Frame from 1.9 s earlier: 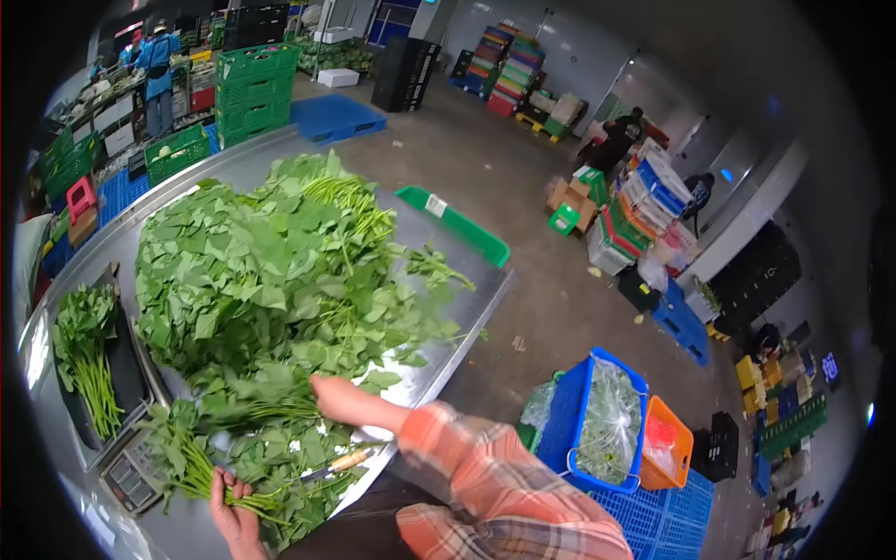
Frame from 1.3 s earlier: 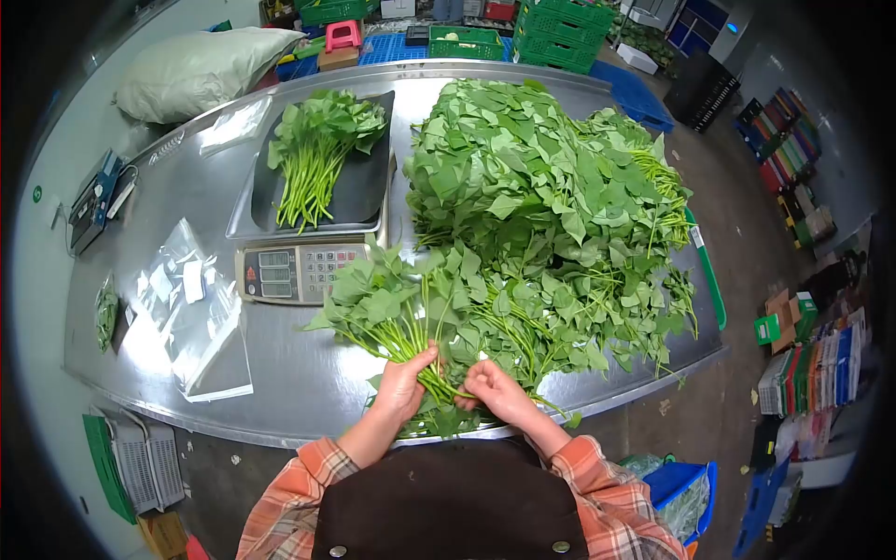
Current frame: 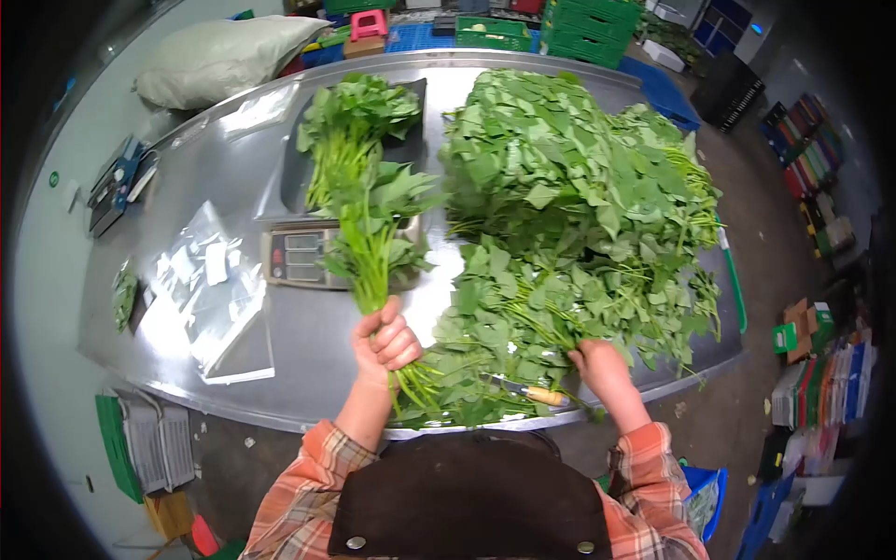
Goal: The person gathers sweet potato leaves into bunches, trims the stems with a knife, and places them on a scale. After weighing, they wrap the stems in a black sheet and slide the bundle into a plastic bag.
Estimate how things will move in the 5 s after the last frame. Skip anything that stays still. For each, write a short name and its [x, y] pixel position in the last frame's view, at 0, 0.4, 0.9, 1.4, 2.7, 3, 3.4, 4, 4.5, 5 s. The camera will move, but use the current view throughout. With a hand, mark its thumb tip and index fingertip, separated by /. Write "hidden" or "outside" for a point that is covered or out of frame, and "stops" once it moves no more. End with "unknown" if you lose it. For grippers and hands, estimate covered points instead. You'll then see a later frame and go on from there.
full bunch of sweet potato leaves: [372, 266] [416, 291] [430, 288] [414, 294] [378, 297] [409, 308] [444, 298] [447, 309] [408, 307] [451, 299]
left hand: [375, 311]/[380, 318] [466, 330]/[463, 323] [465, 345]/[465, 331] [460, 334]/[459, 325] [452, 333]/[446, 329] [471, 338]/[465, 334] [490, 364]/[484, 349] [480, 355]/[481, 341] [440, 330]/[443, 329] [484, 364]/[485, 353]
right hand: [572, 351]/[582, 351] [534, 358]/[526, 360] [515, 352]/[491, 368] [539, 329]/[541, 336] [574, 313]/[576, 312] [499, 370]/[506, 360] [477, 350]/[475, 349] [504, 347]/[501, 345] [513, 406]/[501, 405] [486, 336]/[492, 338]

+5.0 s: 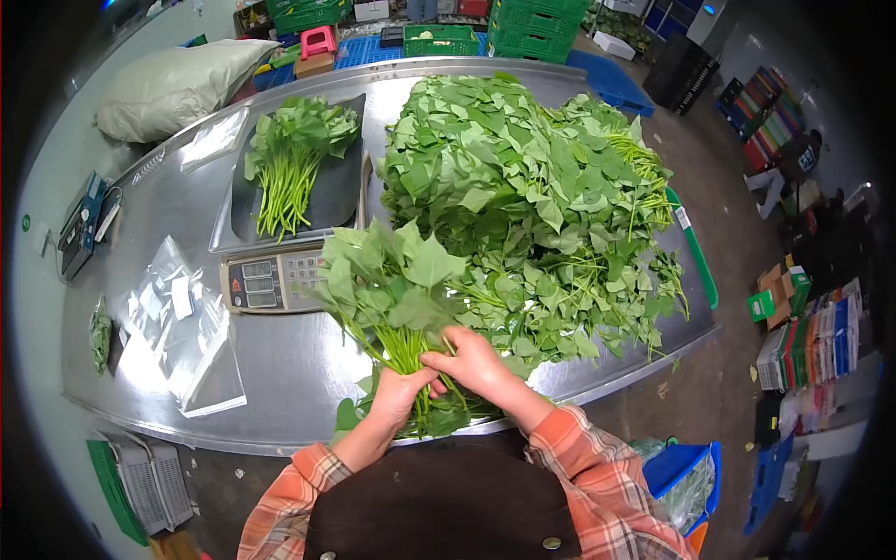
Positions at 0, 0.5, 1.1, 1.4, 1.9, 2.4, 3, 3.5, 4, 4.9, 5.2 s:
full bunch of sweet potato leaves: [396, 311] [360, 316] [350, 315] [359, 314] [373, 317] [374, 299] [337, 306] [306, 286] [160, 176] [296, 152] [296, 152]
left hand: [436, 372]/[436, 361] [381, 339]/[391, 333] [416, 352]/[415, 347] [423, 353]/[421, 349] [427, 352]/[423, 344] [431, 358]/[421, 338] [367, 321]/[372, 317] [345, 314]/[347, 308] [232, 195]/[236, 201] [387, 312]/[379, 286] [406, 346]/[406, 333]
right hand: [435, 344]/[442, 345] [455, 407]/[451, 401] [479, 326]/[483, 319] [505, 309]/[504, 300] [437, 369]/[446, 368] [430, 344]/[428, 340] [424, 401]/[414, 329] [412, 359]/[402, 340] [424, 355]/[431, 369] [607, 201]/[593, 129] [606, 214]/[578, 146]

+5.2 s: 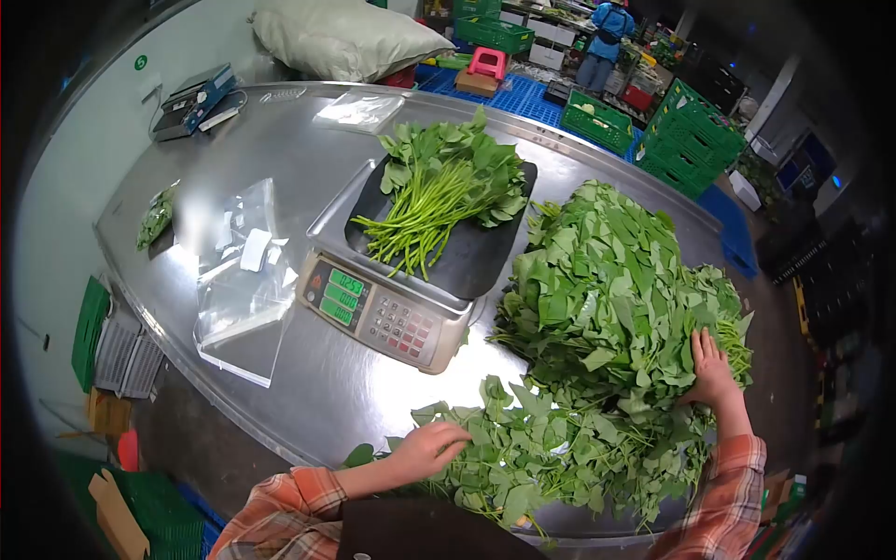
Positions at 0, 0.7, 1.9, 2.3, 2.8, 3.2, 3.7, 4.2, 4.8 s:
curved knife with wooden handle: [519, 521] hidden [704, 442] [711, 446] [720, 451] [722, 457] [722, 447] [733, 463] [730, 432]
large heap of sweet potato leaves: [616, 297] [616, 297] [632, 318] [629, 302] [652, 303] stops
thick bundle of leafy stems: hidden hidden hidden hidden [738, 350] [736, 364] [721, 361] [726, 374] [732, 401]
left hand: [458, 448]/[464, 436] [522, 458]/[527, 450] [551, 372]/[545, 339] [552, 351]/[540, 318] [750, 329]/[742, 303] [723, 383]/[737, 323] [697, 383]/[723, 328] [712, 393]/[726, 331] [704, 427]/[739, 381]
right hand: [683, 406]/[696, 332] [693, 392]/[707, 349] [666, 445]/[666, 443] [658, 412]/[655, 405] [685, 468]/[684, 456] [688, 476]/[685, 466] [690, 466]/[685, 461] [706, 461]/[704, 455] [700, 433]/[701, 415]

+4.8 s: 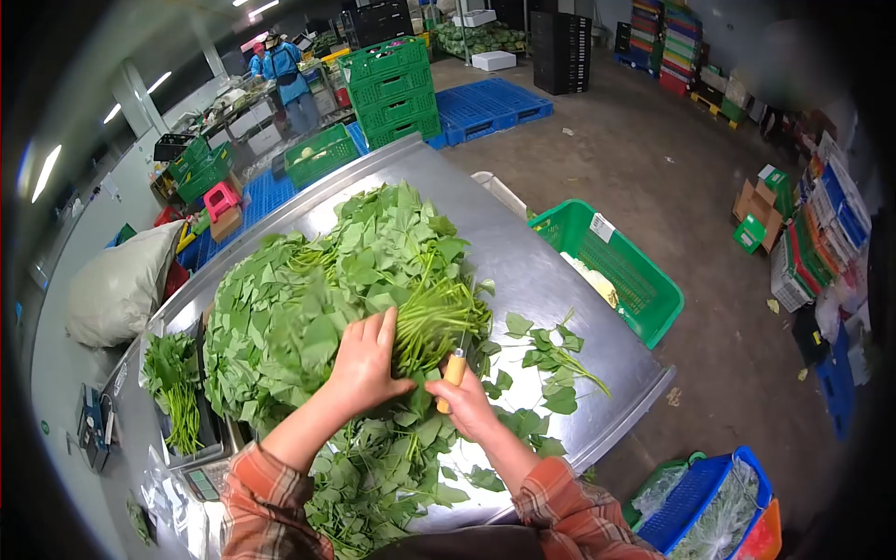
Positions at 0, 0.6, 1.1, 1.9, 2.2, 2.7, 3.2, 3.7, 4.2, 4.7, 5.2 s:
curved knife with wooden handle: [459, 353] [496, 365] [515, 370] [534, 411] [510, 435] [478, 423] [542, 387] [536, 384] [497, 451] [512, 475] [512, 475]
thick bundle of leafy stems: [406, 333] [401, 337] [417, 342] [400, 391] [373, 471] [408, 494] [393, 484] [385, 486] [314, 481] [320, 467] [272, 493]
left hand: [409, 384]/[389, 308] [404, 370]/[387, 310] [417, 378]/[417, 319] [403, 413]/[401, 346] [362, 461]/[372, 419] [414, 490]/[423, 452] [405, 477]/[401, 460] [394, 488]/[389, 449] [321, 502]/[336, 470] [296, 516]/[294, 496] [273, 553]/[279, 543]
right hand: [429, 384]/[434, 356] [454, 387]/[458, 364] [491, 397]/[494, 387] [529, 431]/[531, 419] [497, 459]/[507, 437] [501, 417]/[499, 412] [543, 402]/[536, 386] [532, 399]/[528, 387] [506, 467]/[516, 452] [425, 490]/[429, 483] [321, 501]/[328, 496]

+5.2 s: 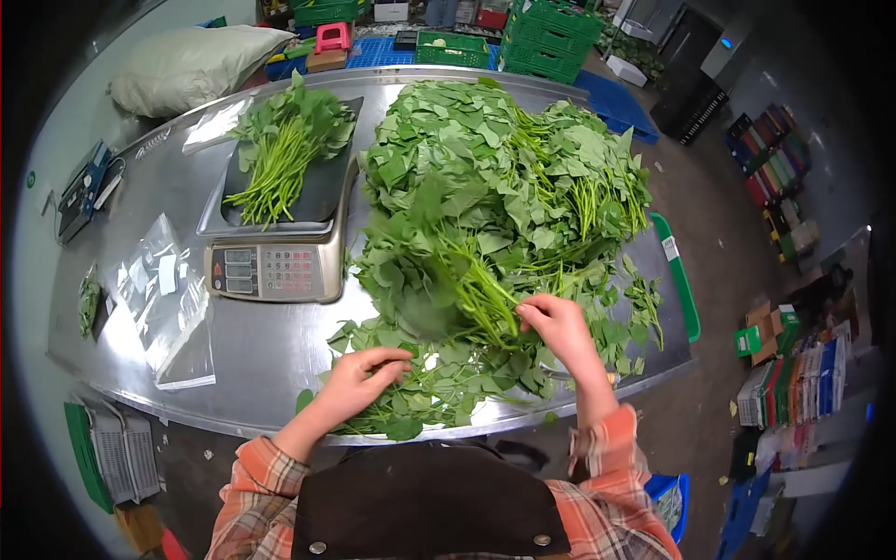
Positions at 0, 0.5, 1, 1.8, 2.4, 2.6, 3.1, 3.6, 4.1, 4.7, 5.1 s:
thick bundle of leafy stems: [448, 287] [375, 313] stops
small bunch of sweet potato sprigs: hidden [364, 319] [356, 320] [256, 302] [329, 313] [320, 306] [306, 299] [290, 281] [334, 302] [279, 304] [338, 308]
left hand: [399, 367]/[407, 357] [376, 355]/[377, 351] [337, 345]/[350, 342] [289, 324]/[297, 327] [357, 353]/[373, 347] [345, 350]/[357, 346] [332, 340]/[338, 340] [303, 319]/[319, 324] [362, 341]/[375, 336] [287, 320]/[298, 318] [342, 357]/[345, 357]
right hand: [526, 308]/[525, 307] [393, 380]/[397, 372] [386, 356]/[378, 355] [457, 365]/[475, 343] [400, 380]/[402, 387] [429, 353]/[429, 359] [373, 391]/[376, 384] [490, 296]/[493, 293] [391, 386]/[402, 375] [399, 370]/[380, 375] [357, 355]/[354, 346]

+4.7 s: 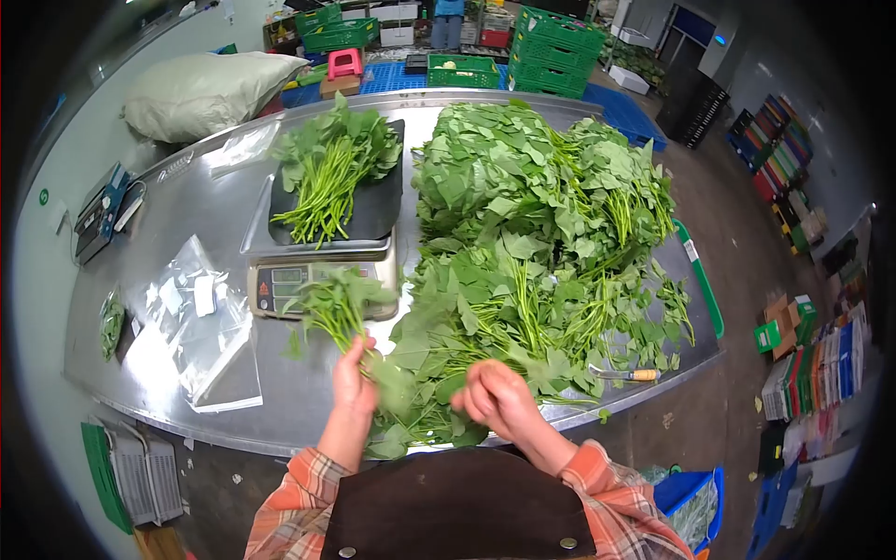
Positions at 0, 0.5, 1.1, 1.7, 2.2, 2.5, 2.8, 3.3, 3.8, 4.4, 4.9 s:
small bunch of sweet potato sprigs: [344, 319] [418, 318] [413, 300] [287, 308] [375, 328] [379, 303] [485, 305] [439, 317] [431, 321] [440, 322] [279, 303]
left hand: [354, 335]/[364, 332] [425, 365]/[424, 365] [409, 365]/[421, 362] [316, 331]/[328, 327] [386, 362]/[397, 355] [428, 337]/[443, 342] [498, 338]/[497, 337] [449, 368]/[455, 367] [433, 360]/[438, 367] [442, 371]/[453, 378] [351, 322]/[348, 313]
right hand: [487, 370]/[468, 377] [441, 361]/[433, 354] [430, 383]/[413, 390] [494, 376]/[478, 368] [557, 317]/[557, 321] [549, 326]/[541, 331] [496, 382]/[502, 377] [470, 350]/[460, 347] [462, 357]/[457, 350] [466, 353]/[461, 357] [506, 360]/[507, 350]

